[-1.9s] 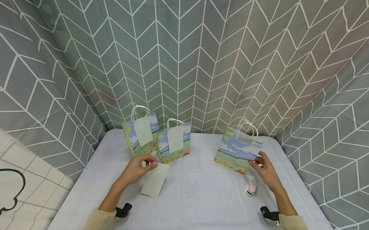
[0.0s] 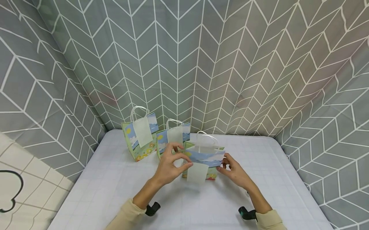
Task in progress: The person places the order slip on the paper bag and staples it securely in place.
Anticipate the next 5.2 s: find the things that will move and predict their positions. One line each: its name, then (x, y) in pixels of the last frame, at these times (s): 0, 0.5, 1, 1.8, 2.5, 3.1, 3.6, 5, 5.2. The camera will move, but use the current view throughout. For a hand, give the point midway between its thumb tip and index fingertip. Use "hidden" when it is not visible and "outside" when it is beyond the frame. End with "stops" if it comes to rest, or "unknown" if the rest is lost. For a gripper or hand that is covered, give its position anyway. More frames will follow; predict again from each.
colorful landscape-print paper bag: (203, 162) (198, 165) (196, 167) (195, 171) stops
left hand: (190, 165) (188, 162) (188, 162) (187, 160) (187, 160) (190, 156) stops
right hand: (216, 164) (212, 165) (209, 166) (206, 164) (204, 162) (204, 162) (205, 163) (239, 174) (244, 178)

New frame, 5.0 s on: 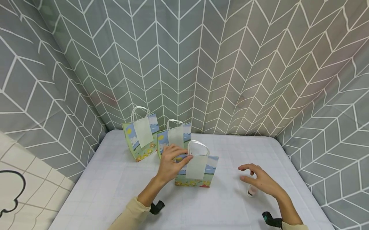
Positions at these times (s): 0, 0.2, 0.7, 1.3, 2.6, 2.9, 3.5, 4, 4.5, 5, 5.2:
small pink stapler: (253, 190) (253, 190) (253, 190) (252, 188) (252, 187) (249, 185) (241, 173) (233, 164) (228, 154) (218, 145) (213, 143)
right hand: (239, 175) (245, 179) (251, 185) (251, 187) (251, 185) (248, 182) (238, 169) (229, 162) (226, 151) (215, 143) (210, 142)

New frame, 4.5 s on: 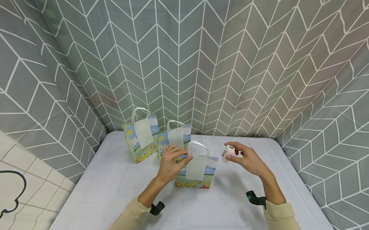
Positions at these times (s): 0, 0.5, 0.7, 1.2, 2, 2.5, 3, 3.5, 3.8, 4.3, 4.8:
small pink stapler: (228, 154) (218, 145) (213, 143) (201, 149) (199, 152) stops
right hand: (225, 152) (215, 144) (210, 142) (197, 149) (193, 153) (193, 154) (194, 154) (194, 155) (198, 160) stops

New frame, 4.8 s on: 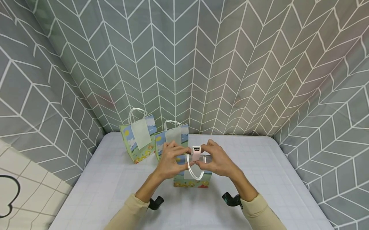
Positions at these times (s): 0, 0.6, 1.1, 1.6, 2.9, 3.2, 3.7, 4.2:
colorful landscape-print paper bag: (193, 172) (193, 172) (193, 171) (193, 171) (193, 171) (192, 172) (193, 166) (194, 164)
white paper order slip: (193, 170) (193, 170) (193, 170) (193, 169) (194, 167) (193, 167) (195, 161) (195, 160)
small pink stapler: (196, 154) (196, 154) (196, 154) (196, 153) (214, 142) (228, 146) (235, 163) (234, 175)
left hand: (192, 159) (193, 160) (193, 160) (193, 159) (180, 159) (176, 160) (177, 157) (179, 156)
right hand: (195, 161) (195, 161) (194, 161) (195, 160) (212, 148) (226, 152) (235, 164) (235, 175)

